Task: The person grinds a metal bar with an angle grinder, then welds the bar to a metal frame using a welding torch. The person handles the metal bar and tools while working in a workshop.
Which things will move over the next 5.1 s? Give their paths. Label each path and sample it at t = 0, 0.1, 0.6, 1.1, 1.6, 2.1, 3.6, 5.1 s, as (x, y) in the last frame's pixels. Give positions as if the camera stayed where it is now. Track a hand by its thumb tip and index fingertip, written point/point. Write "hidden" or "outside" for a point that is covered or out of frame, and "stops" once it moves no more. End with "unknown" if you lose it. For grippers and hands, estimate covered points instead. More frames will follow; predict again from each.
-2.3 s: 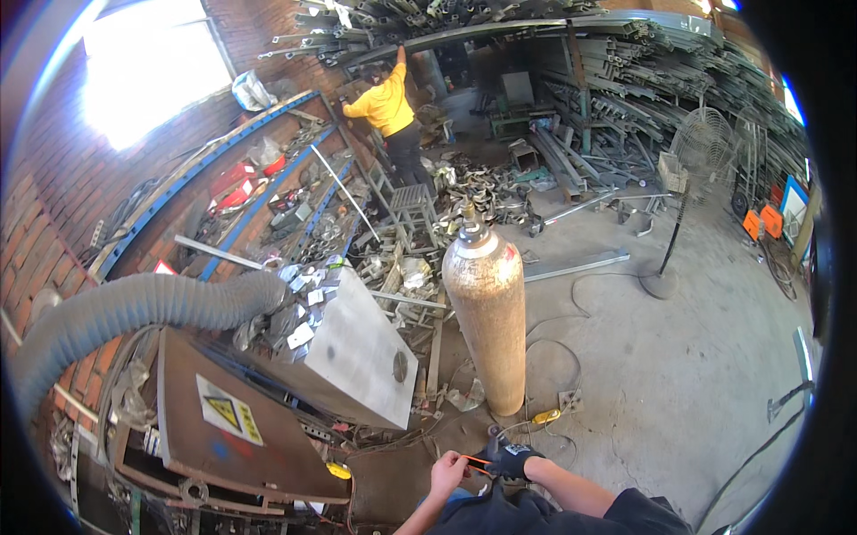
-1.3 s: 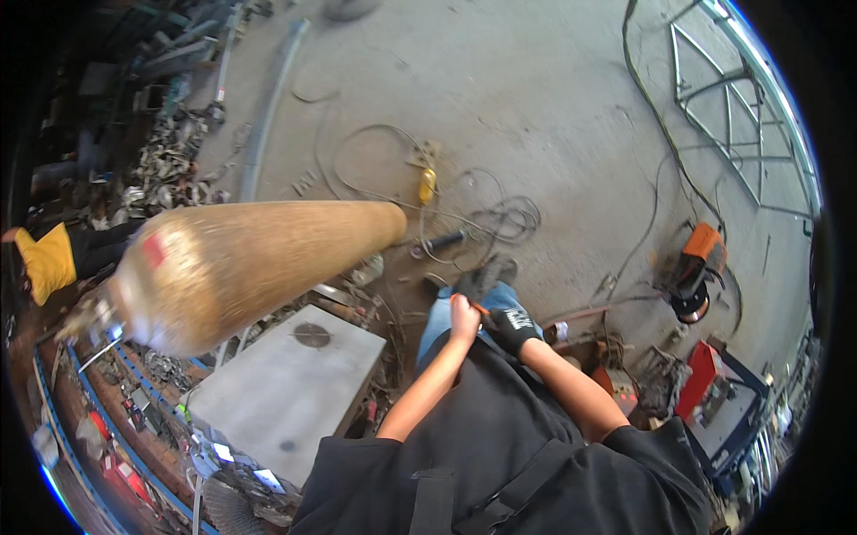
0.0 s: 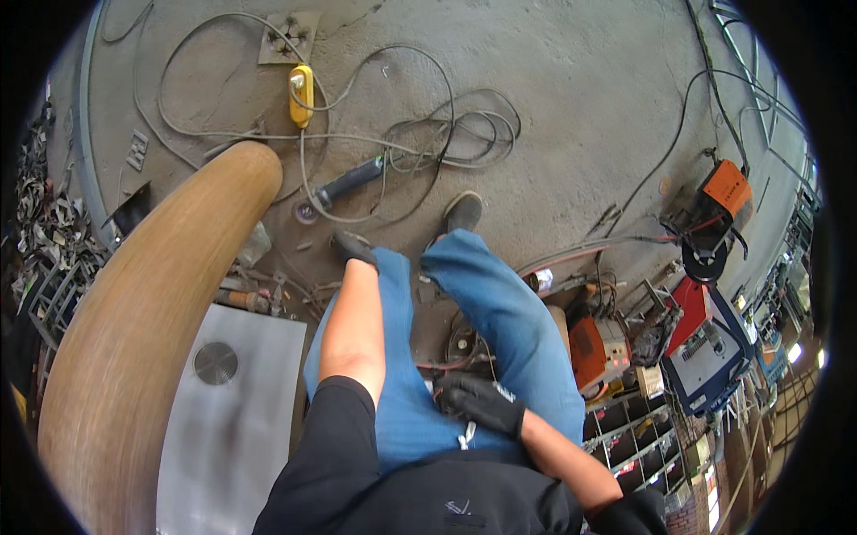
angle grinder: (340, 187) (340, 187) (342, 189) (322, 292) (223, 518) hidden hidden hidden
left hand: (332, 229)/(341, 223) (332, 231)/(340, 221) (337, 172)/(351, 174) (354, 248)/(353, 239) (196, 297)/(228, 297) unknown
right hand: (447, 394)/(434, 386) (448, 388)/(433, 383) (437, 391)/(426, 382) (433, 402)/(423, 394) (587, 393)/(574, 375) (758, 326)/(749, 286) unknown

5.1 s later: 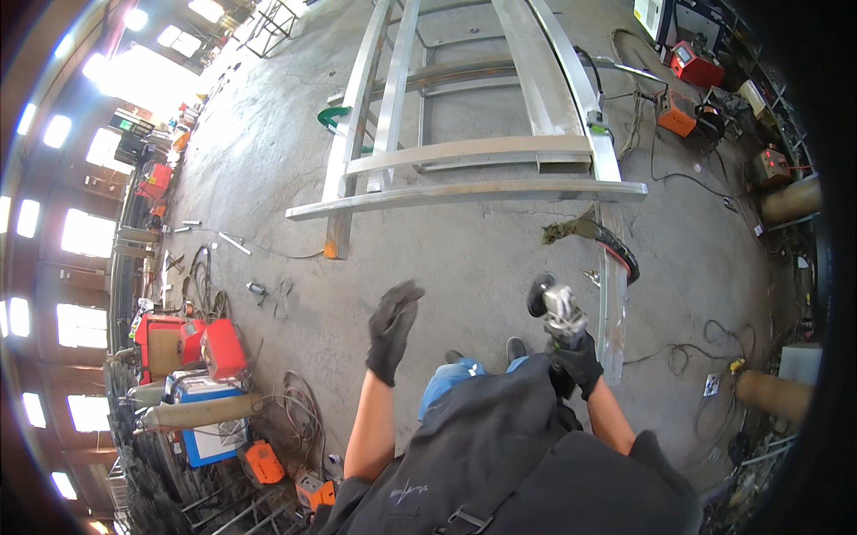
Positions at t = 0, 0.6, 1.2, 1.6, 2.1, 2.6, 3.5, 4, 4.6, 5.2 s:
angle grinder: (565, 328) (539, 383) (545, 383) (555, 396) (508, 405) (584, 388) (625, 356) (635, 359) (642, 340) (675, 352)
long rectangular metal bar: (462, 193) (472, 202) (494, 230) (499, 244) (481, 269) (495, 266) (495, 265) (488, 269) (491, 283) (472, 302)
left hand: (408, 305)/(409, 288) (453, 210)/(448, 192) (450, 223)/(439, 254) (434, 237)/(425, 274) (443, 254)/(429, 288) (480, 258)/(493, 253) (545, 389)/(579, 362) (478, 282)/(489, 253) (479, 293)/(481, 279) (484, 310)/(493, 297)
right hand: (548, 351)/(552, 331) (509, 382)/(523, 380) (520, 377)/(535, 376) (531, 385)/(547, 387) (487, 390)/(504, 396) (563, 378)/(572, 377) (633, 352)/(634, 334) (623, 349)/(633, 345) (626, 338)/(642, 329) (666, 351)/(670, 349)

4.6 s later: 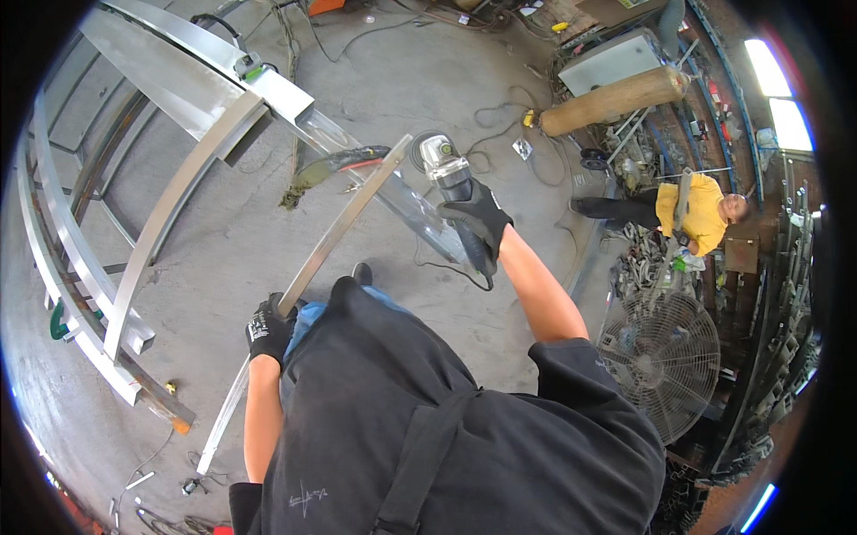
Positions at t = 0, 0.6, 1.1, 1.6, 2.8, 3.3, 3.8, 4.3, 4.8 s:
angle grinder: (455, 198) (496, 180) (488, 188) (480, 195) (448, 182) (447, 182) (447, 183) (448, 183) (443, 176)
long rectangular metal bar: (292, 294) (299, 328) (262, 318) (272, 299) stops
left hand: (293, 311)/(281, 298) (314, 320)/(306, 301) (289, 298)/(284, 282) (286, 301)/(271, 282) (278, 302)/(263, 294) (278, 303)/(263, 291) stops
right hand: (441, 213)/(445, 190) (487, 188)/(487, 181) (478, 199)/(480, 193) (464, 218)/(463, 207) (433, 196)/(439, 175) (431, 198)/(436, 176) (433, 195)/(439, 171) (430, 201)/(439, 174) (426, 192)/(433, 165)

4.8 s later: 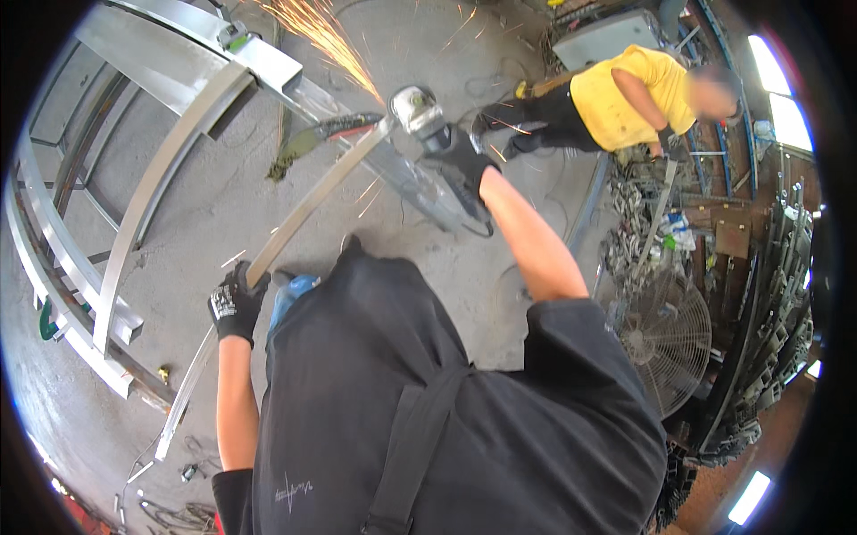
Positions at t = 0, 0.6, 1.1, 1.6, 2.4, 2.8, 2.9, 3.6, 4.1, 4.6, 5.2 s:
angle grinder: (437, 144) (432, 148) (424, 141) (403, 158) (448, 155) (438, 156) (441, 159) (445, 186) stops
long rectangular metal bar: (257, 270) (257, 271) (258, 268) (259, 271) (250, 256) (248, 257) (258, 266) (279, 276) stops
left hand: (264, 277)/(246, 265) (264, 274)/(249, 269) (265, 273)/(249, 265) (267, 271)/(251, 264) (257, 272)/(245, 264) (257, 276)/(241, 265) (260, 280)/(244, 264) (266, 294)/(257, 270) stops
right hand: (419, 160)/(425, 133) (418, 163)/(428, 135) (407, 159)/(419, 133) (395, 176)/(404, 146) (428, 162)/(437, 148) (419, 171)/(426, 153) (423, 172)/(429, 155) (429, 200)/(432, 176) stops

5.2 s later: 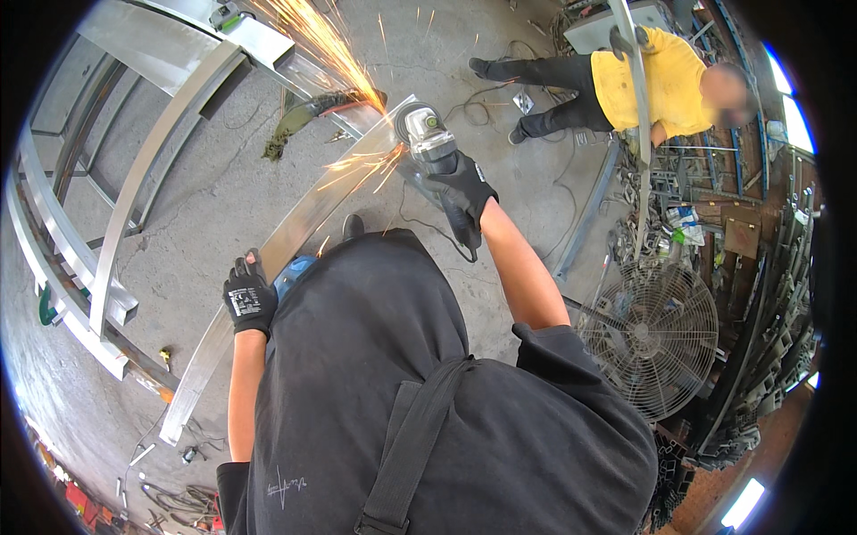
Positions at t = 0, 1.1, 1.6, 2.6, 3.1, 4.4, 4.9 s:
angle grinder: (439, 163) (428, 177) (427, 176) (426, 179) (426, 173) (442, 143) (437, 146)
long rectangular metal bar: (272, 258) (275, 257) (275, 259) (273, 258) (273, 256) (270, 241) (271, 244)
left hand: (259, 273)/(251, 250) (260, 274)/(252, 251) (264, 273)/(254, 250) (258, 273)/(251, 249) (265, 277)/(251, 246) (256, 279)/(241, 234) (257, 282)/(241, 239)
right hand: (422, 180)/(429, 158) (413, 199)/(418, 178) (413, 198)/(418, 177) (409, 202)/(418, 175) (411, 195)/(420, 169) (422, 157)/(427, 138) (419, 163)/(424, 139)

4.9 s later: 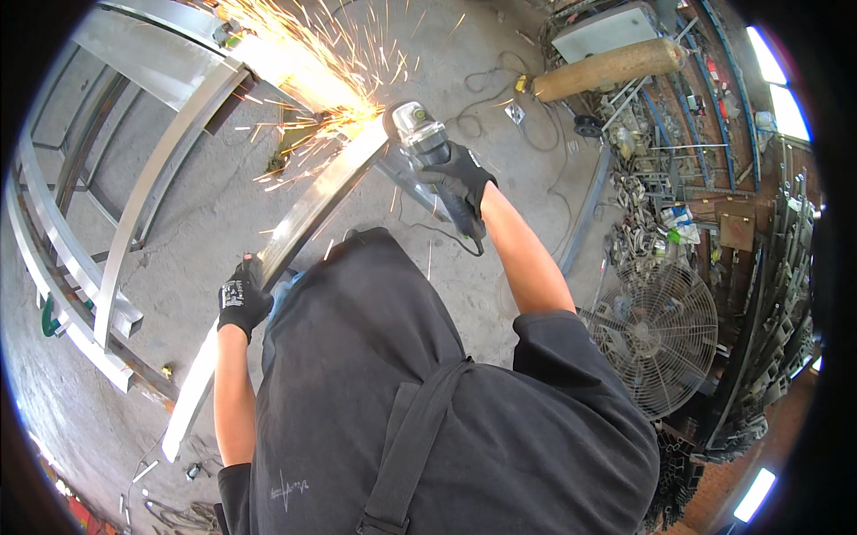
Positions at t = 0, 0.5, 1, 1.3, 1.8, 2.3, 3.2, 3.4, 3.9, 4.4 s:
angle grinder: (434, 158) (436, 162) (417, 180) (420, 174) (410, 177) (435, 150) (429, 160) (419, 168) (444, 139) (463, 194)
long rectangular metal bar: (274, 258) (274, 257) (273, 261) (272, 261) (274, 258) (274, 257) (273, 262) (272, 260) (265, 251) (223, 231)
left hand: (262, 295)/(245, 253) (261, 292)/(245, 251) (264, 291)/(245, 247) (262, 287)/(250, 254) (260, 290)/(246, 255) (261, 289)/(248, 260) (262, 290)/(250, 259) (261, 291)/(248, 259) (252, 294)/(238, 253) (218, 300)/(189, 257)
right hand: (417, 175)/(421, 152) (415, 179)/(420, 157) (406, 200)/(410, 178) (405, 197)/(410, 173) (401, 199)/(407, 171) (421, 166)/(430, 145) (415, 175)/(431, 150) (407, 188)/(422, 157) (423, 153)/(433, 138) (447, 198)/(451, 185)

